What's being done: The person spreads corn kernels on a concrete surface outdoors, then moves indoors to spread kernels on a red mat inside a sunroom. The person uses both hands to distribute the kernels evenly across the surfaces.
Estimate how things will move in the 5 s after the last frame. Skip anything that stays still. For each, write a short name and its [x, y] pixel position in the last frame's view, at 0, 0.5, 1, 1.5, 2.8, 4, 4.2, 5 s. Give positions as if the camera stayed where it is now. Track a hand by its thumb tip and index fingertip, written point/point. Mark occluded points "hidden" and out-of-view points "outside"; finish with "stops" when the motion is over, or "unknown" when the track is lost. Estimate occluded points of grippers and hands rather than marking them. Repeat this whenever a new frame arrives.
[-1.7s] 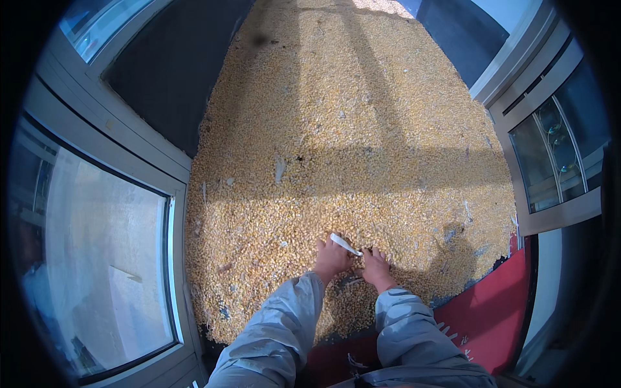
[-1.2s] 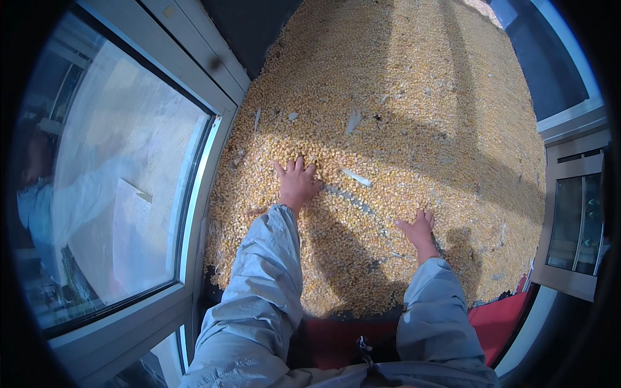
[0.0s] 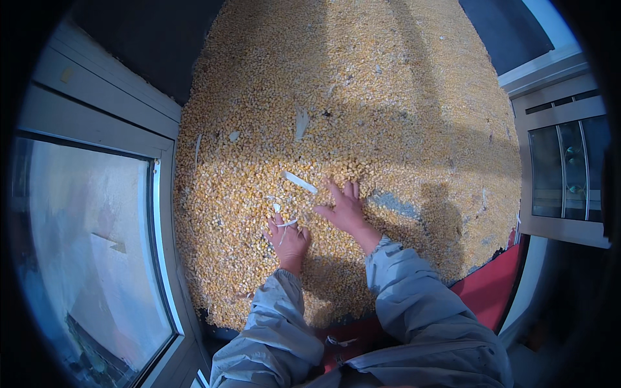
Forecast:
yellow corn kernels: [340, 175] [349, 154] [347, 172] [367, 181] [369, 147] stops
short white corn husk piece: [301, 182] [399, 177] [448, 176] [403, 221] [374, 275] stops
left hand: [306, 229]/[294, 220] [303, 241]/[288, 224] [298, 243]/[278, 228] [288, 230]/[274, 216] [244, 270]/[232, 253] [246, 265]/[232, 251] stops
right hand: [317, 209]/[330, 180] [312, 149]/[316, 127] [424, 185]/[439, 177] [379, 252]/[383, 229] [358, 289]/[360, 269] stops

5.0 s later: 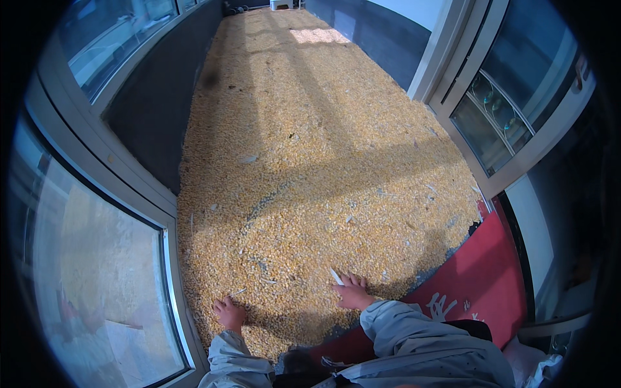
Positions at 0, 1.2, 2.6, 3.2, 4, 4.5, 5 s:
yellow corn kernels: [315, 194] [315, 194] [299, 211] [305, 207] [307, 207] [309, 216] [310, 214]
short white corn husk piece: [337, 277] [337, 278] [345, 271] [355, 243] stops
left hand: [240, 309]/[228, 298] [240, 309]/[226, 298] [228, 291]/[211, 287] [200, 256]/[183, 253] [317, 222]/[314, 208] [249, 258]/[235, 248] [250, 257]/[237, 249]
right hand: [340, 303]/[334, 287] [339, 304]/[333, 287] [344, 306]/[341, 279] [342, 277]/[348, 251] stops

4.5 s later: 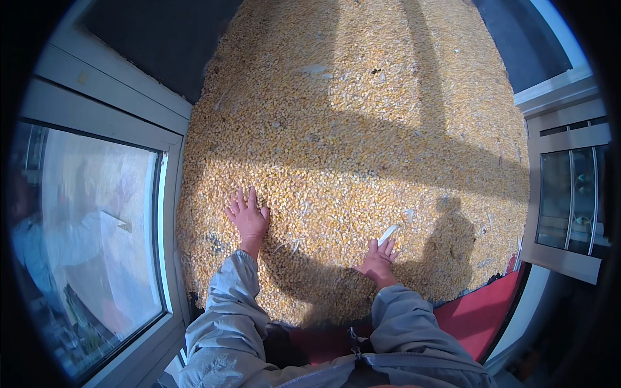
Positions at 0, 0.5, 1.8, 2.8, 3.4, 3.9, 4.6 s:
yellow corn kernels: [354, 175] [356, 173] [365, 173] [391, 159] [381, 157] [381, 157] [371, 114]
short white corn husk piece: [387, 235] [388, 235] [382, 234] [453, 226] [445, 222] [452, 224] [425, 191]
left hand: [264, 206]/[251, 189] [266, 207]/[254, 191] [330, 218]/[325, 204] [351, 227]/[347, 209] [401, 222]/[398, 195] [222, 204]/[198, 185] [363, 95]/[342, 87]
right hand: [354, 266]/[373, 241] [354, 268]/[375, 240] [351, 265]/[369, 240] [424, 240]/[445, 224] [423, 238]/[437, 217] [425, 241]/[445, 218] [378, 193]/[410, 192]

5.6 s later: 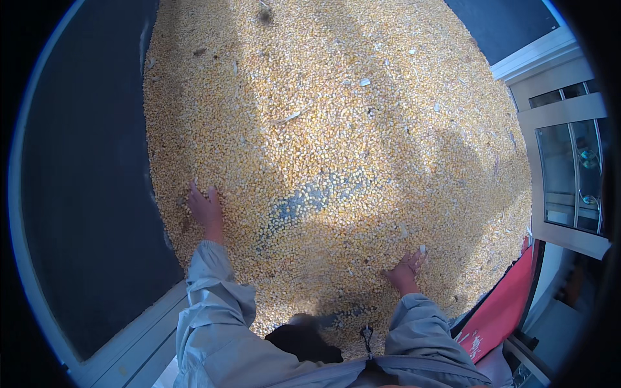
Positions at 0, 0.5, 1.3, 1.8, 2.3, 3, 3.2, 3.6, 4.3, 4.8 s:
yellow corn kernels: [335, 170] [339, 166] [357, 141] [377, 134] [401, 135] [397, 129] [418, 120] [413, 107] [403, 119] [377, 130]
short white corn husk piece: [422, 249] [417, 250] [395, 253] hidden hidden hidden hidden hidden hidden hidden
handful of corn kernels: hidden hidden hidden hidden hidden hidden hidden hidden [449, 161] [516, 120]
left hand: [213, 188]/[192, 185] [395, 212]/[396, 188] [308, 220]/[302, 202] [296, 224]/[291, 206] [299, 214]/[275, 200] [424, 186]/[422, 169] [417, 185]/[415, 168] [417, 192]/[414, 176] [424, 196]/[414, 184] [425, 188]/[420, 174]
right hand: [380, 273]/[411, 252] [377, 274]/[404, 252] [351, 271]/[380, 255] [376, 222]/[385, 204] [467, 197]/[477, 174] [473, 179]/[475, 180] [445, 127]/[447, 122] [435, 100]/[434, 84] [447, 167]/[443, 158] [530, 111]/[508, 91]

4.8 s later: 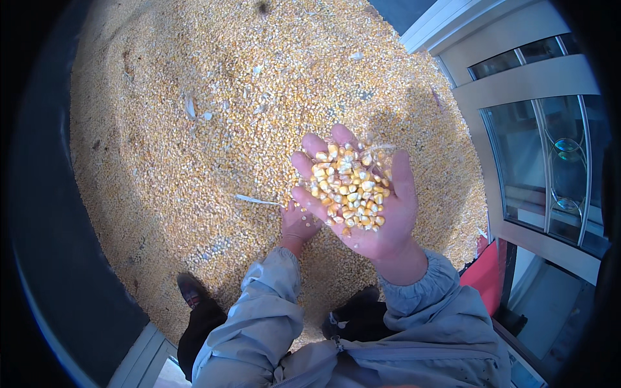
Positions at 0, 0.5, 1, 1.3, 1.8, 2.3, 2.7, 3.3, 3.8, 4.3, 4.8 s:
yellow corn kernels: [267, 160] [230, 164] [189, 157] [185, 146] [174, 144] [170, 163] [173, 143] [169, 132] [175, 124] [213, 85] [235, 55]
handful of corn kernels: [349, 186] [283, 197] hidden hidden hidden hidden hidden hidden hidden hidden hidden
left hand: [320, 220]/[313, 204] [274, 223]/[276, 204] [135, 248]/[119, 242] [123, 236]/[118, 245] [215, 110]/[206, 96] [155, 231]/[147, 215] [108, 201]/[97, 203] [168, 141]/[164, 124] [161, 207]/[155, 193] [161, 206]/[155, 191] [230, 92]/[219, 78]
right hand: [401, 148]/[337, 127] [345, 158]/[287, 133] [236, 218]/[248, 180] [219, 223]/[232, 179] [233, 218]/[231, 182] [221, 225]/[242, 191] [197, 196]/[203, 150] [200, 200]/[206, 159] [195, 199]/[204, 160] [231, 191]/[241, 180] [304, 72]/[319, 45]

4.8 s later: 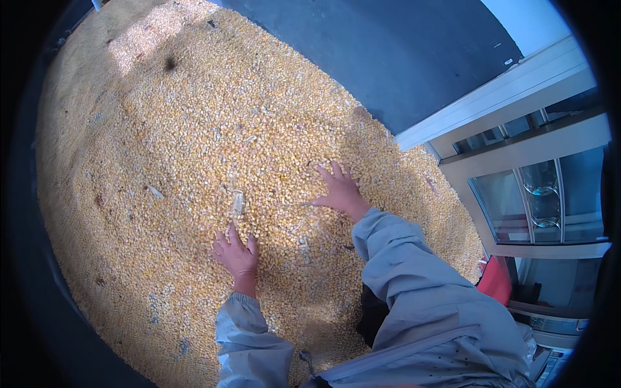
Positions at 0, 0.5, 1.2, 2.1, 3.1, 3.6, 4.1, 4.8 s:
yellow corn kernels: [233, 189] [226, 174] [208, 193] [154, 222] [121, 218] [149, 203] [136, 206] [129, 163]
left hand: [250, 241]/[230, 226] [258, 244]/[237, 233] [266, 245]/[249, 242] [123, 280]/[112, 267] [120, 264]/[109, 252] [100, 206]/[100, 215] [124, 245]/[118, 231] [113, 230]/[106, 219]
right hand: [317, 202]/[322, 165] [225, 177]/[225, 153] [243, 206]/[233, 174] [257, 222]/[261, 186] [196, 266]/[210, 225] [192, 270]/[207, 232] [203, 271]/[217, 236] [152, 253]/[164, 244]

